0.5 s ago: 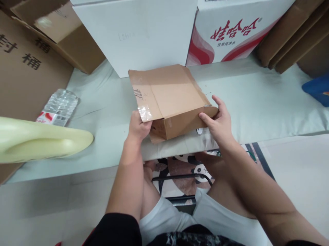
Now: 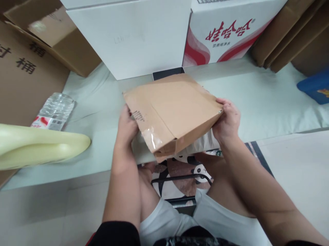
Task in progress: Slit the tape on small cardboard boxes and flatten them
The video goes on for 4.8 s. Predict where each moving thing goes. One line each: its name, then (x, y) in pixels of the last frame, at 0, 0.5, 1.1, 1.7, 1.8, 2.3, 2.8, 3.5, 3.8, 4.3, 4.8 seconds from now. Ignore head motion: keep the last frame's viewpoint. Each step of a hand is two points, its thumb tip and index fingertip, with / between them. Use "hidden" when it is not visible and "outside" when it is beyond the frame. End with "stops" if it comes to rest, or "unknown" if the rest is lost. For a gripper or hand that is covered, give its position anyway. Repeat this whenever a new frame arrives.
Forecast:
small brown cardboard box: (174, 115) (166, 107) (167, 73) outside outside (323, 26) hidden hidden hidden (309, 39) (309, 39)
small brown cardboard box: (61, 38) (61, 38) (61, 38) (61, 38) (61, 38) (61, 38) (61, 38) (61, 41) (67, 54) (143, 134) (149, 120)
left hand: (142, 109)/(137, 108) (133, 106)/(136, 109) (132, 103)/(134, 98) (136, 103)/(148, 97) (139, 102)/(151, 98) (158, 111)/(166, 112) (118, 111)/(124, 113) (62, 128)/(71, 128) (65, 134)/(74, 133) (69, 117)/(70, 102) (96, 110)/(96, 107)
right hand: (222, 104)/(212, 102) (214, 106)/(215, 99) (199, 120)/(199, 126) outside outside (308, 50)/outside (246, 39)/(243, 32) (46, 68)/(48, 62) (65, 66)/(71, 69) (183, 145)/(182, 157) (183, 139)/(174, 136)

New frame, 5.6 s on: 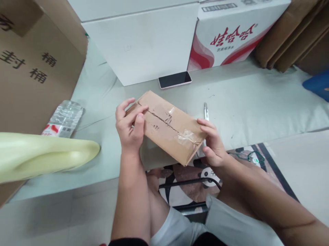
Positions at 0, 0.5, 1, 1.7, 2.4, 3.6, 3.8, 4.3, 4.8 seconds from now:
small brown cardboard box: (167, 128) (150, 136) (189, 118) (174, 141) (182, 147) (200, 145) (197, 145) (194, 147) (193, 149)
white utility knife: (206, 113) (206, 113) (206, 113) (206, 113) (206, 112) (217, 127) (222, 132) (207, 137) (199, 137)
left hand: (141, 113)/(147, 108) (107, 115)/(118, 110) unknown
right hand: (200, 150)/(192, 131) (195, 151)/(182, 128) (202, 154)/(217, 127) (214, 161)/(191, 138) (208, 123)/(208, 110) unknown

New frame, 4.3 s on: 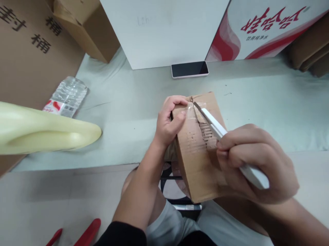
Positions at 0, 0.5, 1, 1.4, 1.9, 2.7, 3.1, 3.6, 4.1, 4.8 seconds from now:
small brown cardboard box: (202, 147) (201, 149) (201, 150) (202, 150) (202, 150) (203, 149) (205, 149) (205, 149) (206, 148) (193, 133)
white utility knife: (226, 140) (217, 139) (222, 143) (231, 148) (227, 143) (231, 146) (244, 152) (245, 147) (255, 163) (261, 95)
right hand: (223, 154)/(227, 172) (208, 157)/(215, 168) (211, 156)/(222, 170) (225, 166)/(238, 184) (219, 160)/(232, 175) (226, 165)/(241, 176) (245, 174)/(254, 186) (248, 165)/(257, 174) (252, 177)/(270, 193) (259, 102)/(245, 105)

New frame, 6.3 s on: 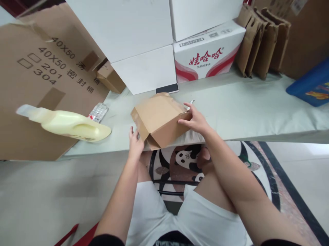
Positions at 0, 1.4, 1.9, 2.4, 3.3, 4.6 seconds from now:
small brown cardboard box: (160, 120) (160, 129) (159, 125) (161, 138) (168, 96) (289, 36)
right hand: (177, 122)/(181, 104) (189, 121)/(182, 112) (192, 116)/(189, 113) (187, 119)/(183, 115) (193, 106)/(193, 109) (271, 65)/(292, 48)

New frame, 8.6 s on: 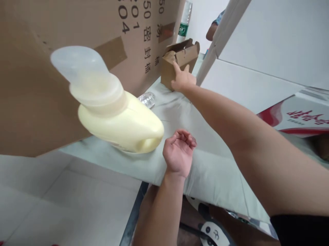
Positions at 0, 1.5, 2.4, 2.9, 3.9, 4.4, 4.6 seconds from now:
small brown cardboard box: (179, 65) (246, 158) outside (315, 188) (298, 165) (309, 168) (307, 169)
left hand: (177, 134)/(186, 137) (206, 139)/(199, 125) (305, 160)/(271, 141) (274, 156)/(262, 147) (242, 162)/(232, 163) (242, 142)/(242, 134) (243, 151)/(244, 130)
right hand: (167, 79)/(174, 62) (304, 184)/(295, 168) (303, 221)/(323, 187) outside outside/(308, 192) (320, 219)/(303, 192) (317, 217)/(309, 194)

